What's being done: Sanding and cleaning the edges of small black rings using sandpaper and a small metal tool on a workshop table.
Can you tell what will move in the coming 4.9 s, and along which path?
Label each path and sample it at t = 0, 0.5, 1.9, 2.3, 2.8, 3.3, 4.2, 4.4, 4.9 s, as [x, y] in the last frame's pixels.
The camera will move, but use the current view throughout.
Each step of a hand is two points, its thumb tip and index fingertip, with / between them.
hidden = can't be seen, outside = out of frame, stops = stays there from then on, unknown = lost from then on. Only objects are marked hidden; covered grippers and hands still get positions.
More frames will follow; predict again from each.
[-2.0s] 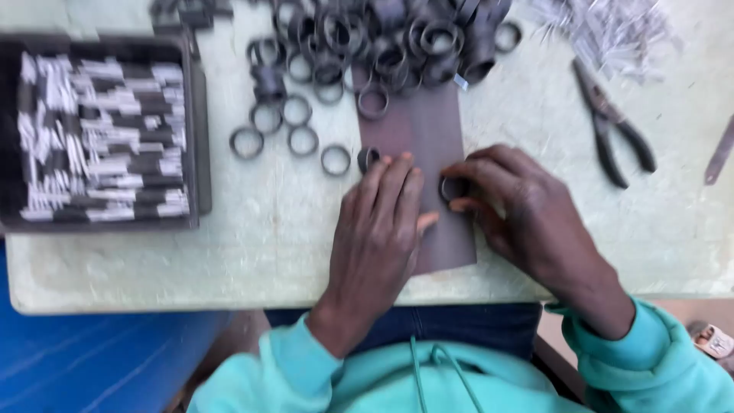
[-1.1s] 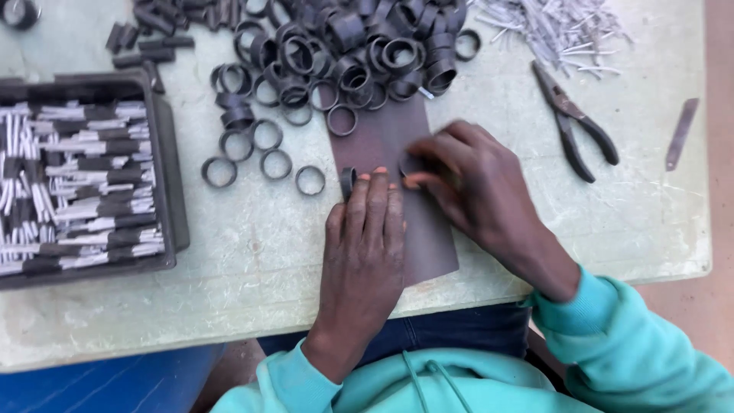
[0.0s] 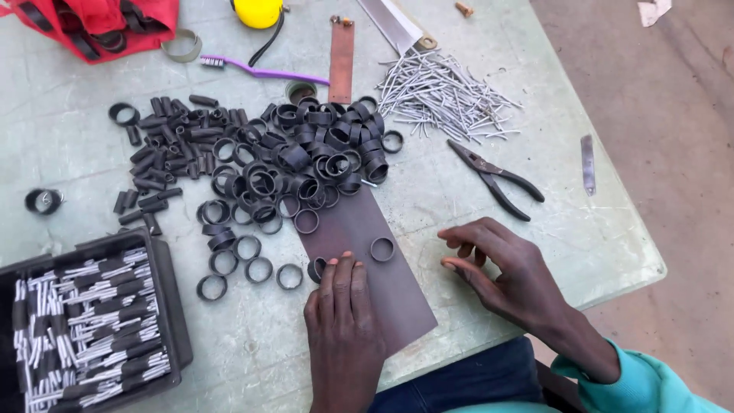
black plastic ring: [382, 249] [382, 249] [362, 266] [386, 285] [380, 270] [389, 278] [379, 277] [379, 269] [378, 270]
small flat metal blade: [587, 164] [587, 164] hidden [397, 284] [411, 256] [402, 281] [403, 265] [408, 258] [403, 262]
left hand: [357, 299]/[359, 264] [368, 286]/[365, 260] [373, 279]/[363, 247] [404, 299]/[391, 268] [406, 283]/[391, 259] [418, 294]/[394, 260] [365, 266]/[385, 258] [392, 282]/[387, 262] [381, 283]/[381, 257]
right hand: [449, 260]/[441, 237] [446, 257]/[437, 250] [612, 174]/[603, 168] [400, 285]/[407, 301] [396, 264]/[399, 277] [397, 278]/[406, 300] [388, 273]/[392, 289] [394, 271]/[391, 276] [384, 272]/[389, 283]

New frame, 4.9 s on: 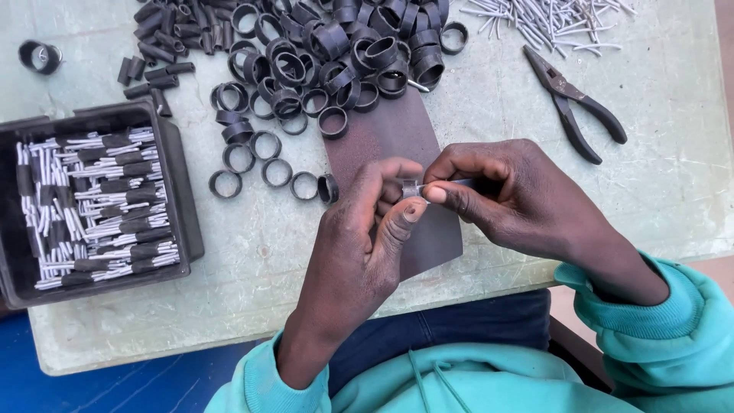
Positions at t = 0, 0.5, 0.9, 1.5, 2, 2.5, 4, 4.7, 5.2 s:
black plastic ring: [411, 190] [405, 208] [395, 196] [413, 195] [403, 192] [397, 165] [391, 164] [400, 174] [390, 161]
small flat metal blade: [442, 186] [417, 194] [427, 199] [427, 166] [427, 137] [449, 168] [475, 133] hidden hidden
left hand: [418, 201]/[420, 173] [390, 181]/[402, 220] [385, 178]/[404, 179] [427, 209]/[425, 172] [385, 170]/[416, 182] [399, 174]/[405, 138] [382, 171]/[396, 144] [406, 194]/[398, 147] [389, 179]/[390, 134]
right hand: [422, 191]/[422, 206] [418, 192]/[419, 190] [417, 210]/[409, 207] [425, 206]/[430, 215] [432, 135]/[428, 134] [437, 171]/[427, 181] [467, 148]/[458, 139] [428, 191]/[440, 197] [405, 178]/[421, 185]

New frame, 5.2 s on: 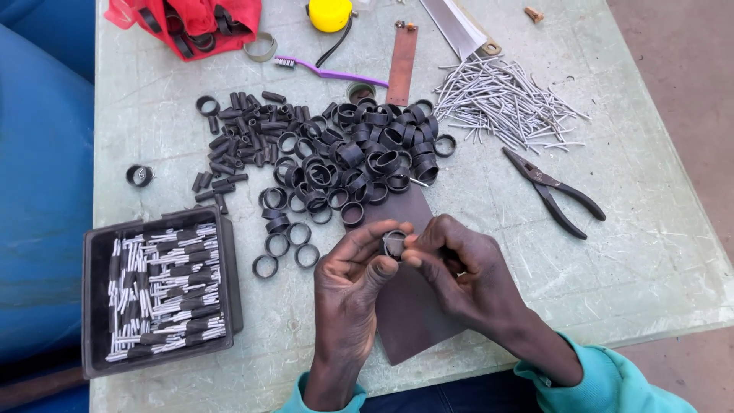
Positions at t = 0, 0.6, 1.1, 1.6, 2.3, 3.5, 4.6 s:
black plastic ring: [395, 245] [389, 207] [378, 189] [376, 188] [376, 192] [384, 194] [377, 200]
small flat metal blade: hidden [435, 198] [413, 177] [425, 184] [425, 190] [417, 195] [407, 178]
left hand: [394, 260]/[395, 224] [387, 225]/[383, 180] [388, 204]/[365, 180] [397, 199]/[370, 179] [395, 201]/[374, 179] [402, 200]/[392, 182] [399, 214]/[372, 188]
right hand: [408, 258]/[422, 263] [448, 199]/[449, 217] [412, 178]/[409, 170] [413, 185]/[412, 175] [412, 189]/[409, 185] [426, 192]/[418, 191] [406, 184]/[414, 187]

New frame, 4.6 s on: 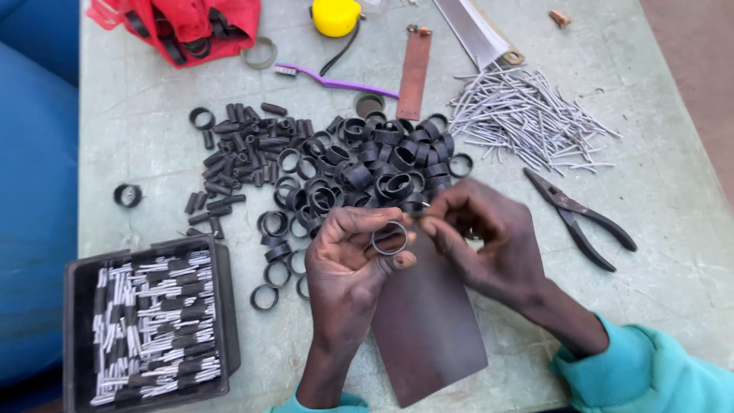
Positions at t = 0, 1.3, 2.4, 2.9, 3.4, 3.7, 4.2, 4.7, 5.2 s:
black plastic ring: [389, 237] [398, 236] [390, 230] [400, 235] [397, 234] [405, 242] [410, 241] [406, 228] [406, 241]
small flat metal blade: [422, 213] [430, 220] [428, 233] [445, 224] [452, 227] [445, 223] stops
left hand: [414, 255]/[383, 223] [402, 255]/[411, 208] [407, 244]/[397, 210] [412, 247]/[408, 210] [403, 251]/[405, 209] [411, 259]/[416, 216] [408, 257]/[420, 215] [401, 244]/[409, 194] [418, 250]/[419, 216]
right hand: [422, 220]/[430, 223] [432, 221]/[437, 223] [422, 237]/[425, 233] [430, 223]/[434, 225] [437, 226]/[441, 226] [430, 223]/[436, 224] [435, 226]/[438, 224] [436, 232]/[439, 227] [432, 224]/[436, 223]

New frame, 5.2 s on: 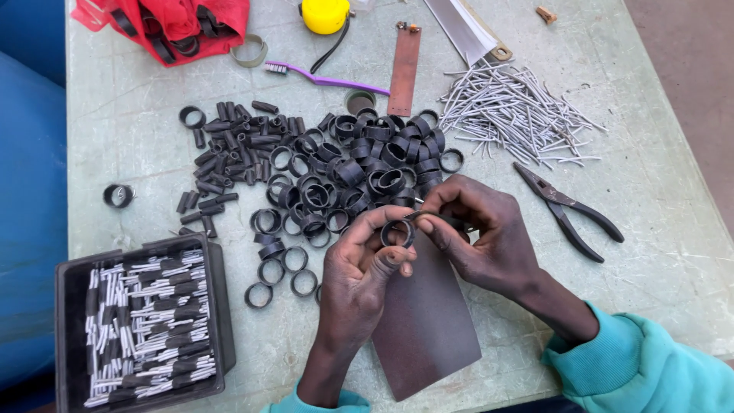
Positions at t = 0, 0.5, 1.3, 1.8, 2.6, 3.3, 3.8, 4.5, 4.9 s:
black plastic ring: [397, 235] [390, 230] [395, 236] [395, 236] [380, 231] [373, 231] [366, 236] [386, 241] [382, 237]
small flat metal blade: [436, 217] [442, 214] [441, 209] [427, 213] hidden hidden [495, 204] stops
black plastic ring: hidden hidden hidden hidden [490, 334] [459, 203] stops
left hand: [408, 244]/[409, 211] [398, 236]/[401, 200] [399, 243]/[404, 212] [389, 243]/[407, 205] [376, 240]/[382, 210] [367, 241]/[374, 208] [370, 240]/[364, 216] [381, 252]/[386, 217] [379, 246]/[384, 215]
right hand: [422, 218]/[425, 217] [427, 214]/[430, 216] [422, 209]/[426, 209] [425, 214]/[431, 211] [486, 342]/[468, 279] [512, 201]/[504, 163] outside outside/[536, 412] outside

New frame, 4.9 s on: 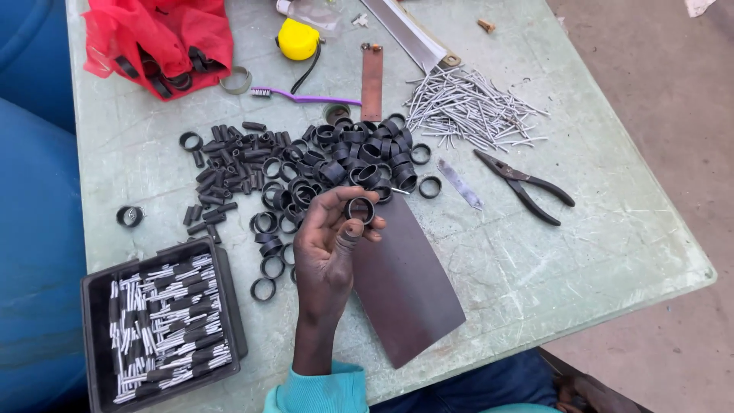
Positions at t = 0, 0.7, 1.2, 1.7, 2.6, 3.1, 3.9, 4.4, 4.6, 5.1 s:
black plastic ring: [360, 211] [331, 202] [335, 208] [340, 205] [340, 208] [331, 208] [336, 207] stops
black keypad mobile phone: hidden hidden hidden hidden [662, 174] [569, 64] [399, 22] [385, 35] stops
left hand: [357, 216]/[361, 194] [349, 201]/[332, 180] [350, 207]/[335, 189] [350, 203]/[338, 184] [354, 210]/[339, 191] [345, 209]/[330, 192] [349, 208]/[339, 192] [350, 208]/[340, 193] [351, 213]/[339, 192] [353, 214]/[339, 197]
right hand: [566, 388]/[553, 387] [544, 411]/[559, 373] [543, 394]/[539, 372] [562, 412]/[558, 393] [634, 188]/[627, 187] [550, 86]/[542, 78] [394, 41]/[405, 30] [393, 43]/[404, 21] [406, 38]/[415, 15] [461, 184]/[468, 177]

